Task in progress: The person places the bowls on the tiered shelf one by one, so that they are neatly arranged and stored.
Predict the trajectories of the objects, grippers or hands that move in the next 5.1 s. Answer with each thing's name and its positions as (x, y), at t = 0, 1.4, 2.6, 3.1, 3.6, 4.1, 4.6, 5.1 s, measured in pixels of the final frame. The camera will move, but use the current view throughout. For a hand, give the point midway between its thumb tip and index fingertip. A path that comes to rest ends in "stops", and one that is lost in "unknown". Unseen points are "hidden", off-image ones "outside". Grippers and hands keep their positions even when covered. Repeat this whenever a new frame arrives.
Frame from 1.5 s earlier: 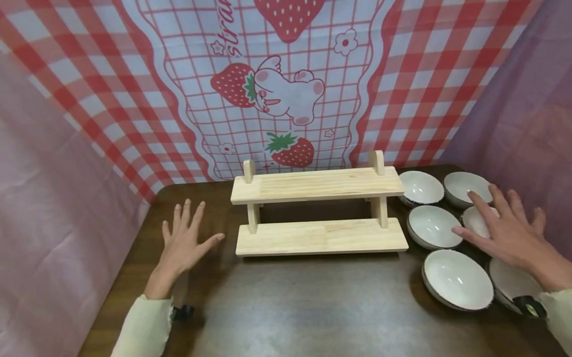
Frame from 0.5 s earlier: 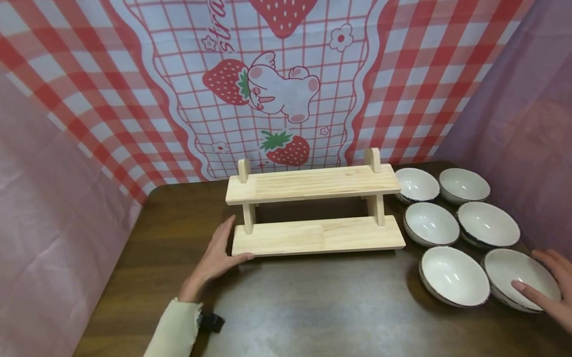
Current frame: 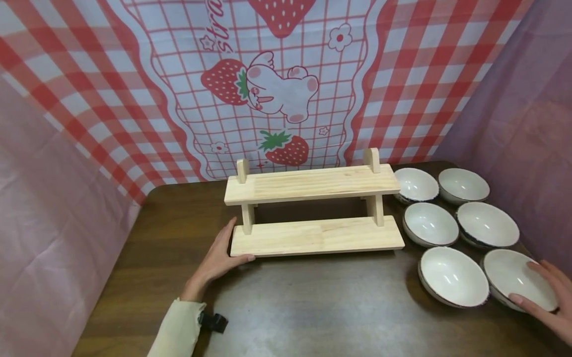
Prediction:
white ceramic bowl with dark rim: (518, 282) (520, 282) (525, 282) (519, 269) (513, 254) (506, 238) (475, 216) (448, 199)

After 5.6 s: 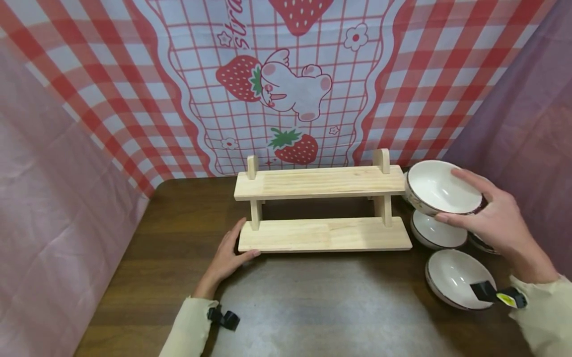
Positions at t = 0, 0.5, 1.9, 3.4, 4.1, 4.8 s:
white ceramic bowl with dark rim: (442, 189) (426, 181) (369, 165) (310, 165) (286, 168) (271, 168)
right hand: (447, 192) (431, 182) (374, 166) (317, 166) (293, 168) (280, 168)

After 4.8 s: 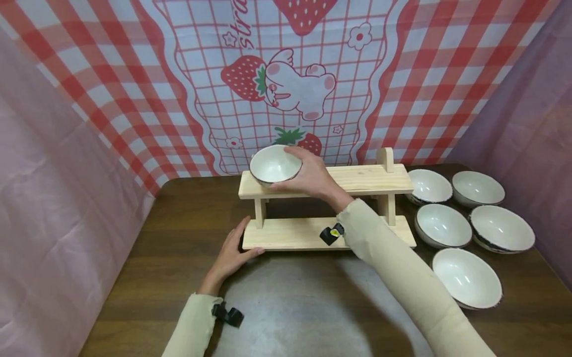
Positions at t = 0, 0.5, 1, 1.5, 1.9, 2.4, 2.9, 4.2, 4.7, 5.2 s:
right hand: (284, 167) (277, 170) (276, 170) (275, 169) (277, 166) (287, 166) (302, 167) (340, 182) (360, 191) (374, 201)

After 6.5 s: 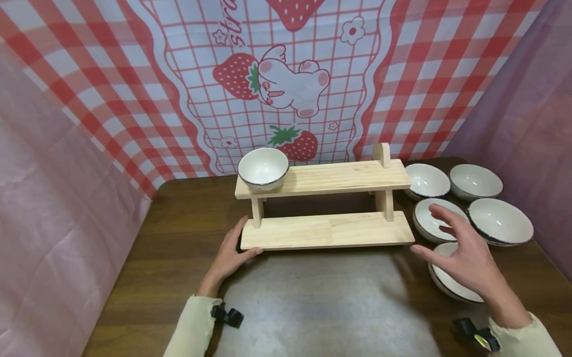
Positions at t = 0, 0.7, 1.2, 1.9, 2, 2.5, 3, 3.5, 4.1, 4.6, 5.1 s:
white ceramic bowl with dark rim: (458, 276) (458, 276) (458, 276) (462, 272) (462, 272) (462, 272) (462, 271) (465, 267) (458, 249) (439, 229) (418, 210)
right hand: (422, 227) (460, 248) (472, 266) (468, 275) (467, 275) (470, 273) (473, 273) (475, 269) (467, 252) (448, 232) (427, 212)

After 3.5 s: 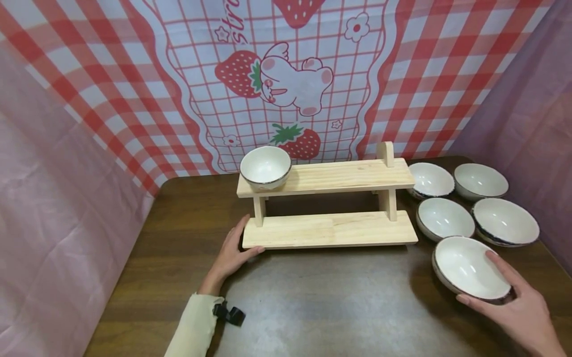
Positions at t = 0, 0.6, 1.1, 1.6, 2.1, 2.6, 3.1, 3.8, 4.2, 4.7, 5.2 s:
white ceramic bowl with dark rim: (470, 270) (463, 252) (445, 231) (423, 211) (405, 195) (388, 184) (370, 173) (352, 164) (341, 163) (329, 162) (324, 163)
right hand: (479, 270) (471, 252) (452, 233) (431, 213) (413, 196) (395, 182) (377, 172) (359, 163) (350, 162) (337, 162) (331, 163)

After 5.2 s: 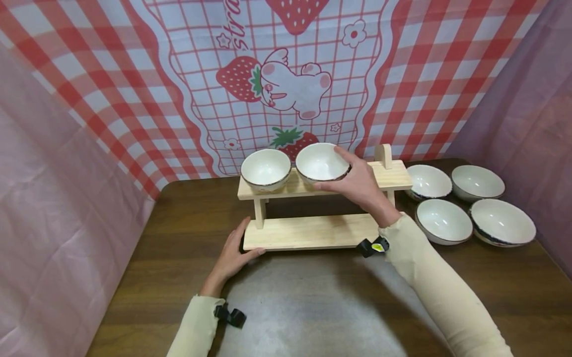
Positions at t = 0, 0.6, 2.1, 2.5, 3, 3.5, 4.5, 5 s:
right hand: (330, 165) (326, 166) (332, 162) (346, 158) (369, 165) (393, 175) (461, 193) (489, 199)

